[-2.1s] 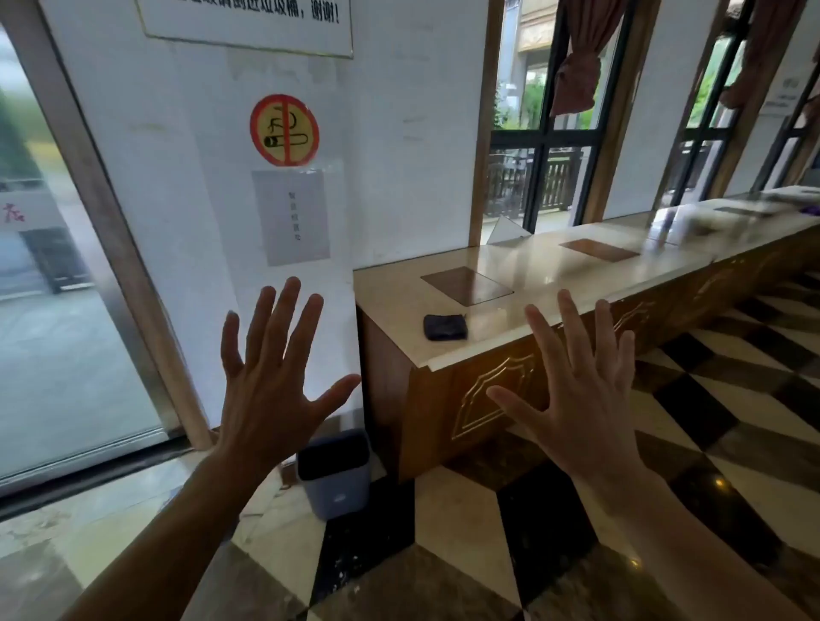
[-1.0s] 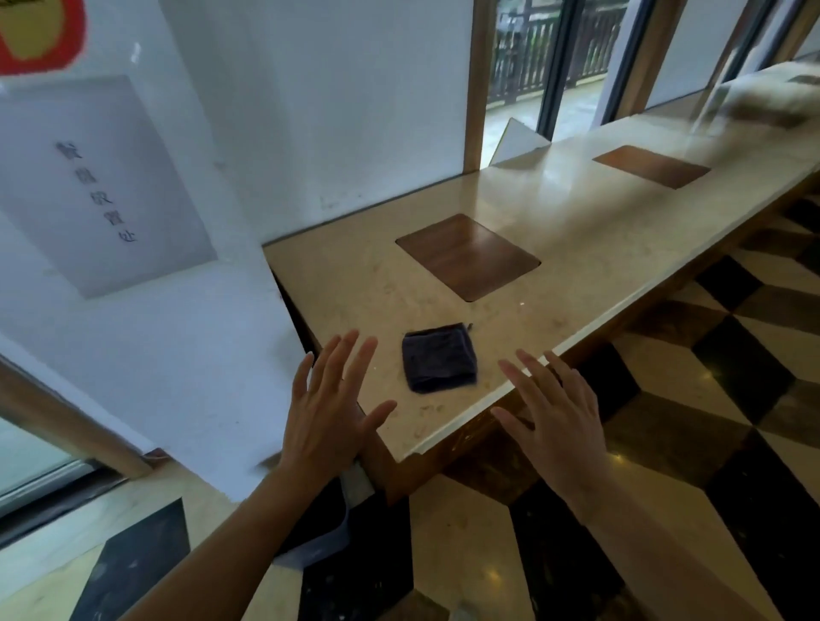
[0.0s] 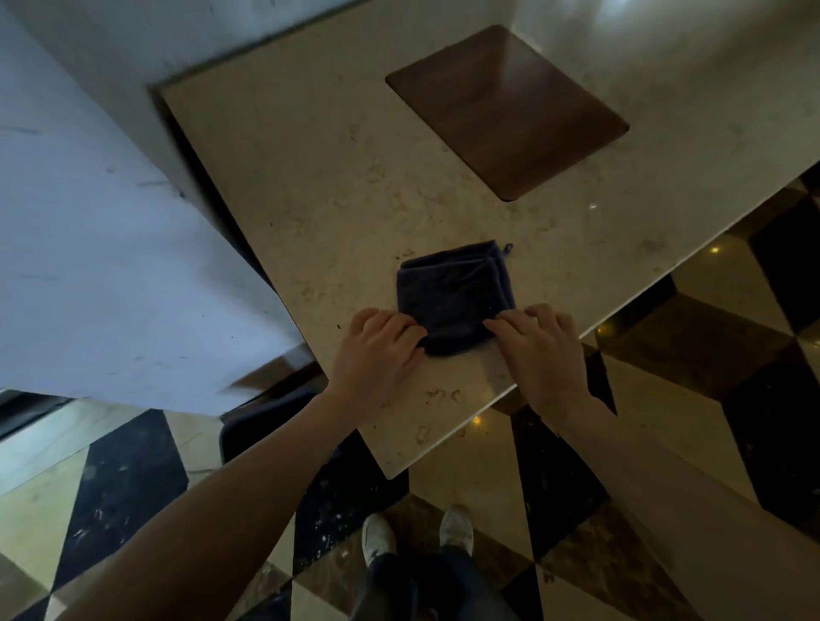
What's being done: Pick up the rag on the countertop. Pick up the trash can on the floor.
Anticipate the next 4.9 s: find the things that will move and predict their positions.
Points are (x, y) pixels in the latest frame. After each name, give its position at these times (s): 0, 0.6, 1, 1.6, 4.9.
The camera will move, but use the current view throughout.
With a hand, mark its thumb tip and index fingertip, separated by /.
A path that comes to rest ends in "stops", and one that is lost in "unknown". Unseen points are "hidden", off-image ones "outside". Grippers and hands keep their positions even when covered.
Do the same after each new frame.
dark blue rag: (454, 297) (430, 290) (109, 372) outside (335, 533)
gray plastic trash can: (263, 433) (263, 433) (263, 433) (263, 433) (296, 489)
left hand: (418, 345)/(416, 332) (312, 241)/(326, 208) outside outside (273, 502)/(271, 501)
right hand: (510, 343)/(498, 321) (511, 228)/(499, 203) (171, 230)/(130, 197) outside (340, 534)/(349, 522)

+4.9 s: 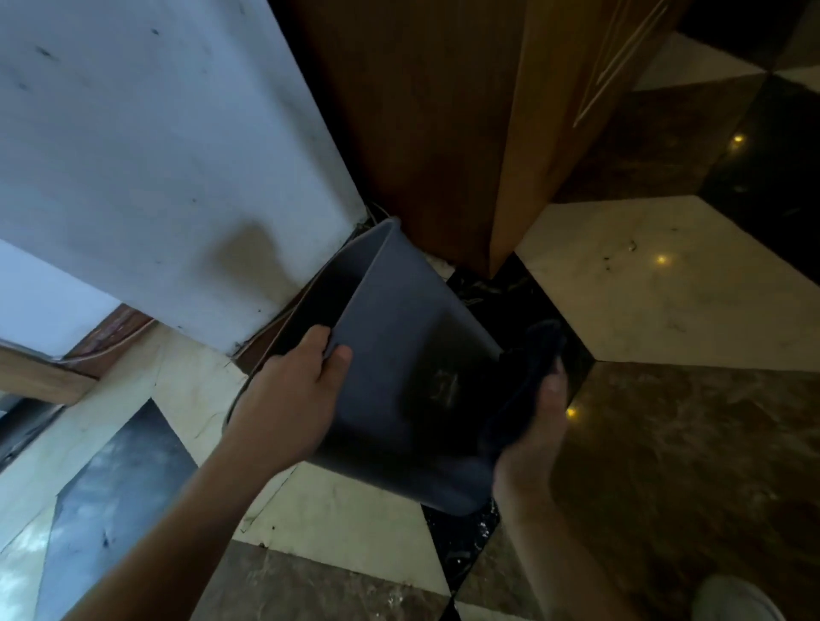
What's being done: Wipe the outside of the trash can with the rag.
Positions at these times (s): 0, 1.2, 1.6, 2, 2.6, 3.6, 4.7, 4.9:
dark blue rag: (519, 388) (515, 379) (465, 376) (473, 341) (521, 390) (520, 388) (464, 272) (503, 307)
gray plastic trash can: (391, 371) (416, 378) (419, 371) (416, 386) (398, 398) (404, 325) (443, 308) (422, 310)
left hand: (346, 340)/(342, 354) (349, 374)/(355, 393) (376, 379)/(374, 397) (357, 403)/(360, 421) (400, 222)/(391, 260) (323, 292)/(335, 281) (388, 320)/(395, 255) (347, 315)/(358, 255)
right hand: (533, 384)/(542, 343) (523, 359)/(534, 339) (429, 402)/(434, 354) (462, 340)/(468, 309) (532, 367)/(545, 354) (537, 360)/(533, 343) (423, 268)/(428, 220) (466, 294)/(469, 261)

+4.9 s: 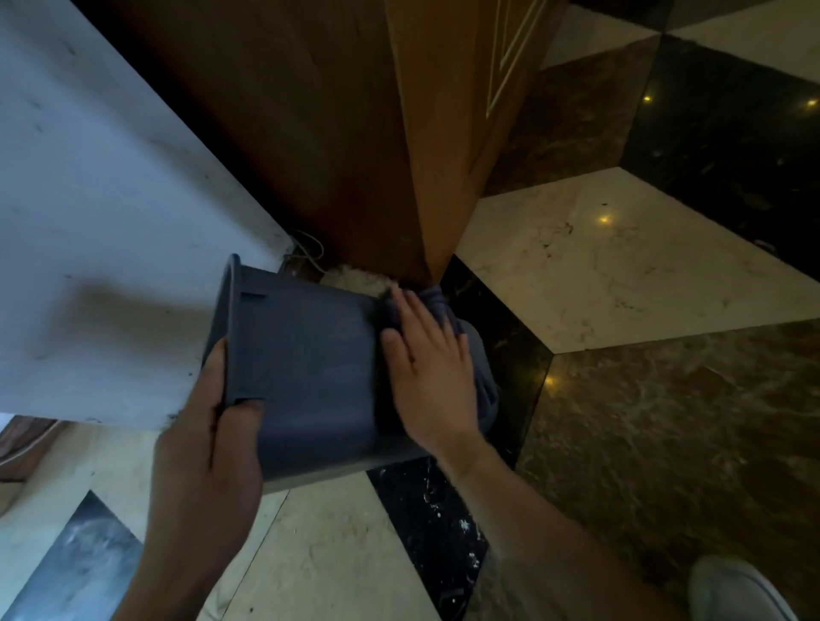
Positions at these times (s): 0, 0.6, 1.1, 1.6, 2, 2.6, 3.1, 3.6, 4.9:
dark blue rag: (442, 335) (480, 340) (470, 363) (500, 389) (492, 433) (493, 450) (493, 445) (388, 342) (483, 386)
gray plastic trash can: (340, 374) (337, 399) (330, 409) (333, 423) (322, 415) (281, 478) (321, 485) (390, 456) (380, 458)
left hand: (249, 403)/(253, 323) (273, 444)/(274, 357) (220, 449)/(233, 365) (181, 362)/(213, 421) (213, 281)/(230, 328) (203, 361)/(194, 369) (270, 372)/(247, 420) (336, 449)/(351, 444) (305, 495)/(308, 445)
right hand: (398, 330)/(397, 290) (453, 323)/(443, 310) (452, 371)/(449, 338) (492, 382)/(489, 374) (490, 413)/(497, 390) (492, 436)/(483, 432) (502, 420)/(485, 407) (377, 400)/(359, 358) (466, 401)/(467, 364)

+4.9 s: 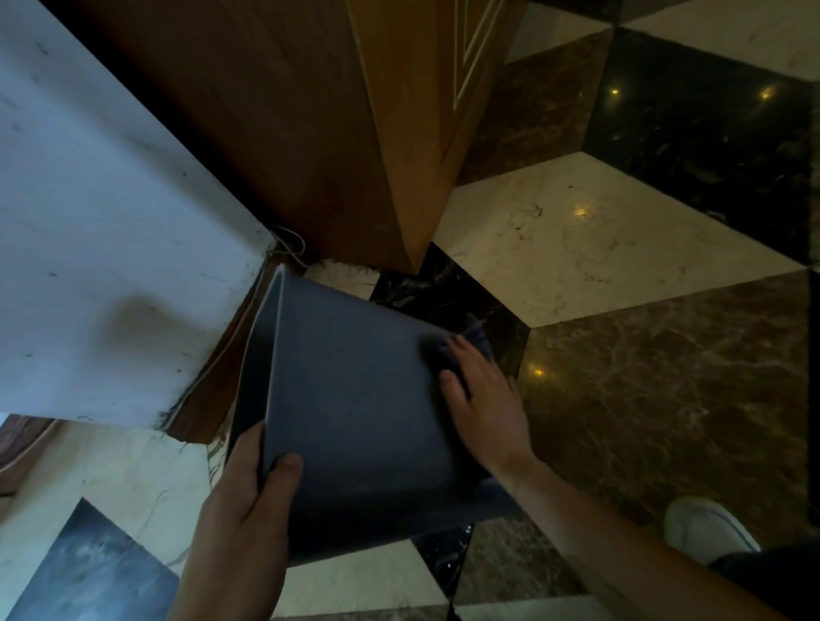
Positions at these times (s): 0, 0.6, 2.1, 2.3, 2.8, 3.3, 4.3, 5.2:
dark blue rag: (461, 356) (489, 397) (518, 353) (506, 326) (389, 284) (466, 308) (473, 311) (464, 404)
gray plastic trash can: (365, 416) (359, 441) (364, 359) (364, 361) (377, 351) (364, 353) (355, 351) (325, 423)
left hand: (296, 454)/(296, 408) (309, 315)/(319, 326) (249, 280)/(264, 317) (252, 295)/(274, 336) (295, 292)/(334, 320) (272, 297)/(303, 337) (251, 291)/(301, 323) (154, 399)/(201, 375)
right hand: (446, 370)/(445, 337) (488, 394)/(494, 368) (522, 356)/(508, 346) (504, 337)/(486, 328) (327, 340)/(315, 281) (451, 321)/(446, 288) (466, 343)/(459, 314) (450, 341)/(438, 352)

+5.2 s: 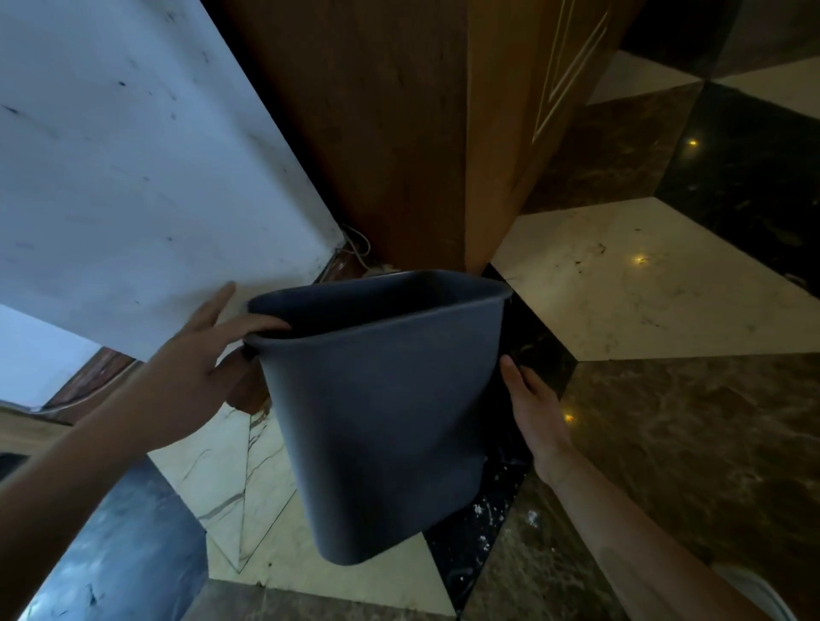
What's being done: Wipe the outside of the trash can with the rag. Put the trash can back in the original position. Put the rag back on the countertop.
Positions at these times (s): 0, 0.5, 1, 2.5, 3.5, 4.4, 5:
dark blue rag: (507, 416) (493, 333) (447, 275) hidden hidden hidden hidden
gray plastic trash can: (382, 403) (355, 413) (305, 327) hidden hidden hidden hidden
left hand: (242, 354)/(286, 340) (228, 345)/(252, 335) (217, 381)/(192, 327) unknown
right hand: (504, 354)/(488, 363) (464, 277)/(465, 295) (416, 236)/(425, 238) unknown

